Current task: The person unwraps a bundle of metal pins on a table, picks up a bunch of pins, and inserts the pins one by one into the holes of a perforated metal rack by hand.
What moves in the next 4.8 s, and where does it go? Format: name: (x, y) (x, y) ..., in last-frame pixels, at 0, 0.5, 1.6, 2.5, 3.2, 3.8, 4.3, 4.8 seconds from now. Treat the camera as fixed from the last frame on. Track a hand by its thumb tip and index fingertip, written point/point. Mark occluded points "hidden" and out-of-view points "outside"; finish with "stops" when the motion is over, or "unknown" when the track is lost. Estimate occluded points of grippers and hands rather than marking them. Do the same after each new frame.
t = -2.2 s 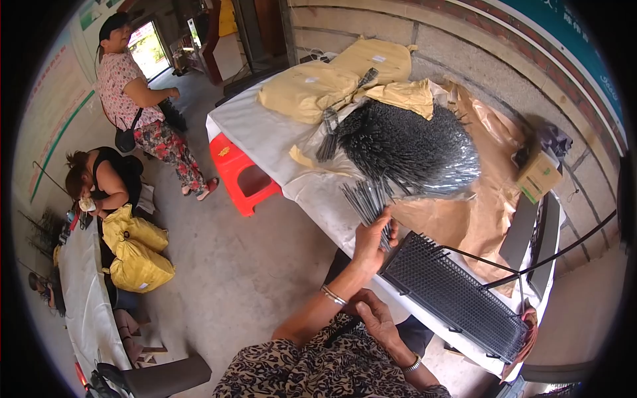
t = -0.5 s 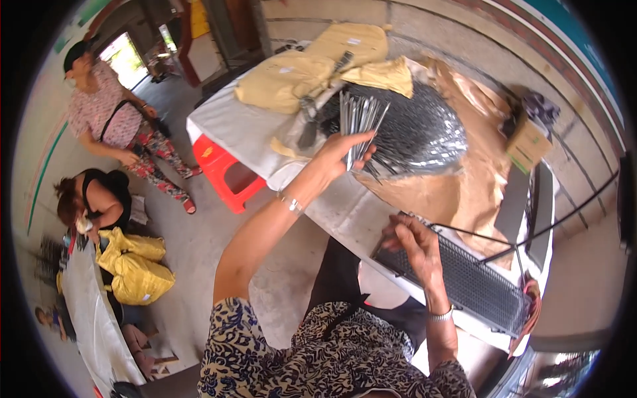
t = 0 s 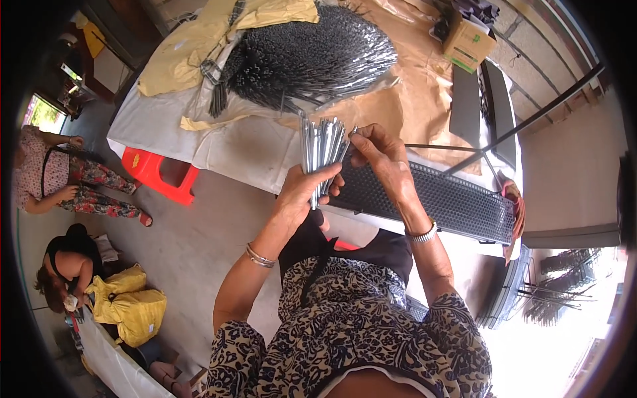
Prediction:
bunch of metal pins: (320, 154) (336, 204) (352, 201) (346, 202) (341, 210) (347, 213) stops
metal pin: (346, 145) (394, 166) hidden hidden hidden hidden hidden hidden
metal pin: hidden hidden hidden (382, 200) (417, 167) (401, 158) (392, 158) hidden
left hand: (339, 167)/(338, 172) (350, 210)/(352, 212) (370, 210)/(372, 216) (362, 210)/(364, 212) (354, 216)/(357, 216) (361, 221)/(363, 222) stops
right hand: (355, 137)/(353, 139) (415, 158)/(418, 158) (376, 187)/(376, 187) (399, 174)/(401, 174) (436, 159)/(440, 155) (418, 149)/(425, 150) (401, 152)/(404, 150) (406, 175)/(402, 175)

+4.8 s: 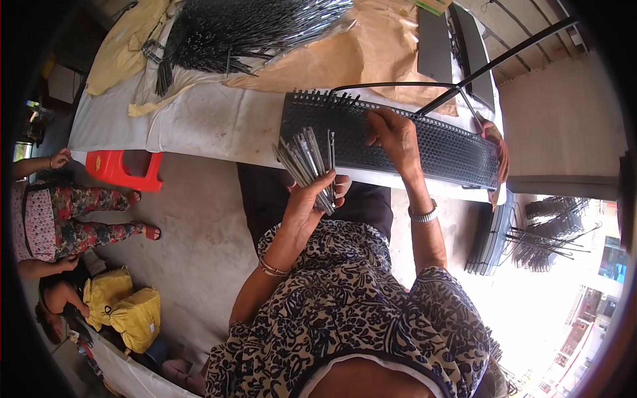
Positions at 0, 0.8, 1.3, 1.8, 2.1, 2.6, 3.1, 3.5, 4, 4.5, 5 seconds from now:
metal pin: hidden hidden hidden (329, 170) (339, 152) (359, 96) (348, 86) hidden hidden hidden hidden
metal pin: hidden hidden hidden hidden hidden hidden hidden (326, 139) (367, 98) (355, 92) hidden
left hand: (331, 172)/(332, 170) (323, 167)/(326, 167) (313, 164)/(324, 161) (321, 166)/(328, 165) (323, 164)/(331, 164) (321, 168)/(328, 168) (322, 161)/(328, 160) (323, 161)/(330, 160) (328, 165)/(334, 166) (329, 167)/(334, 168) (338, 169)/(341, 171)
right hand: (372, 115)/(367, 116) (379, 89)/(383, 83) (332, 199)/(325, 184) (333, 161)/(343, 157) (352, 137)/(358, 142) (380, 89)/(386, 84) (355, 82)/(361, 79) (333, 120)/(339, 126) (388, 82)/(392, 80) (368, 84)/(370, 80) (348, 127)/(352, 129)

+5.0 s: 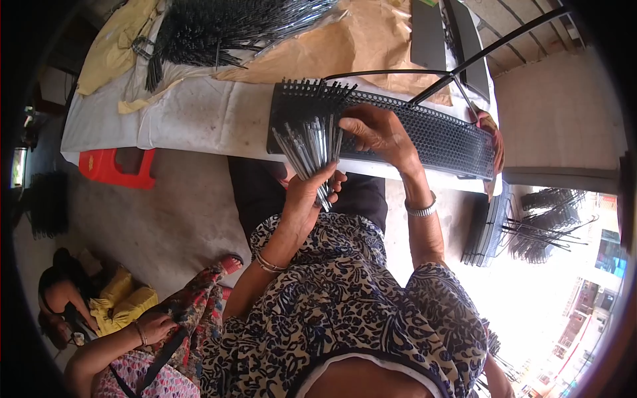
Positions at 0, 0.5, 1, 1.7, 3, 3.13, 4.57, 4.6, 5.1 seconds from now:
bunch of metal pins: (313, 156) (309, 154) (304, 153) (297, 156) (321, 159) (324, 158) (324, 154) stops
few metal pins: hidden (336, 140) (337, 141) (364, 124) (373, 92) (371, 89) hidden hidden hidden
left hand: (333, 163)/(336, 165) (330, 163)/(334, 164) (326, 161)/(332, 162) (314, 157)/(321, 160) (338, 162)/(340, 167) (342, 163)/(345, 167) (345, 162)/(348, 161) stops
right hand: (344, 122)/(347, 122) (336, 124)/(333, 126) (332, 134)/(334, 136) (370, 119)/(370, 113) (393, 86)/(399, 83) (390, 83)/(396, 79) (358, 126)/(357, 126) stops

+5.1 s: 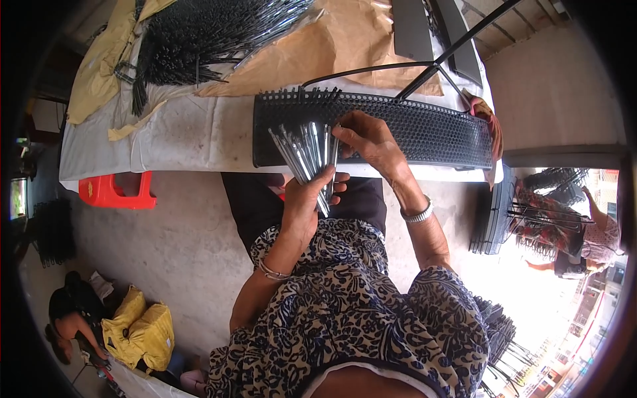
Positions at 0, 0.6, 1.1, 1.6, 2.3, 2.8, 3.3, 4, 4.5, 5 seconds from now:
bunch of metal pins: (308, 159) (306, 162) (313, 166) (314, 165) (313, 165) (312, 161) (321, 163) stops
metal pin: (334, 151) (342, 155) (349, 121) (355, 88) (350, 88) hidden hidden hidden hidden hidden
metal pin: hidden hidden hidden hidden hidden hidden (351, 163) (368, 90) (365, 87) (361, 89)
left hand: (331, 167)/(334, 166) (332, 166)/(337, 165) (332, 170)/(341, 168) (333, 172)/(341, 167) (334, 170)/(340, 171) (333, 166)/(339, 167) (346, 170)/(351, 171) (338, 168)/(345, 166) stops
right hand: (336, 129)/(336, 131) (351, 128)/(349, 128) unknown

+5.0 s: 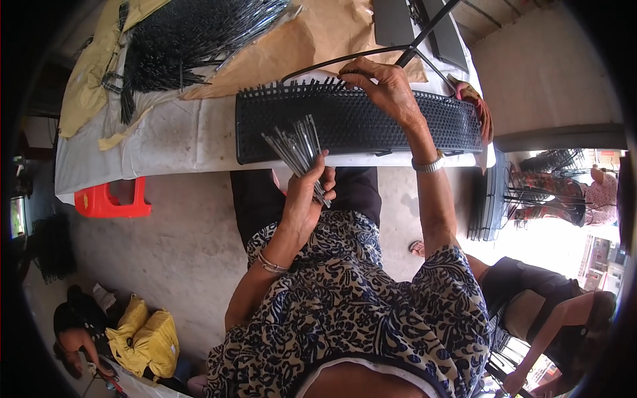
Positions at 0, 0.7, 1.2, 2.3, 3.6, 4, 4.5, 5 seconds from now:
metal pin: hidden hidden hidden (328, 147) (359, 79) (351, 80) hidden hidden
metal pin: hidden hidden hidden hidden hidden hidden (336, 134) (373, 98)
right hand: (348, 77)/(344, 73) (344, 78)/(343, 68) (326, 119)/(322, 120) (337, 141)/(341, 140) (377, 70)/(377, 67) (358, 80)/(357, 71) (336, 121)/(333, 123) (390, 83)/(392, 80)

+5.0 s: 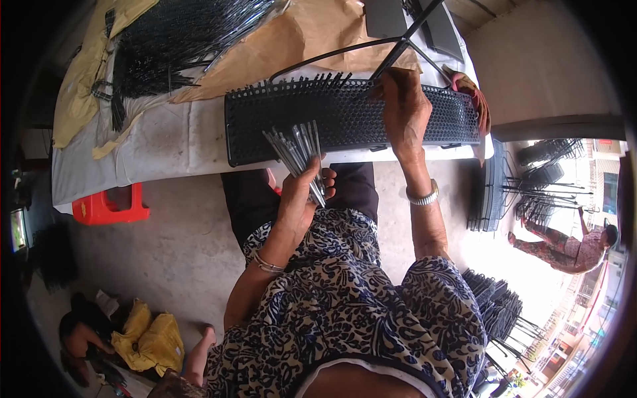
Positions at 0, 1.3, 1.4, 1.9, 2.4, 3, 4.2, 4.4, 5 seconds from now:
metal pin: hidden hidden hidden hidden hidden (336, 141) (373, 74) (372, 75) (364, 77)
left hand: (316, 157)/(326, 160) (328, 160)/(335, 161) (326, 158)/(335, 160) (314, 156)/(326, 157) (299, 146)/(313, 147) (332, 159)/(335, 161) stops
right hand: (384, 79)/(385, 76) (324, 134)/(323, 137) (321, 136)/(323, 137) (327, 129)/(328, 135) (316, 196)/(310, 163) (342, 126)/(341, 131) (396, 68)/(396, 65) (395, 66)/(394, 64) (373, 75)/(372, 68)

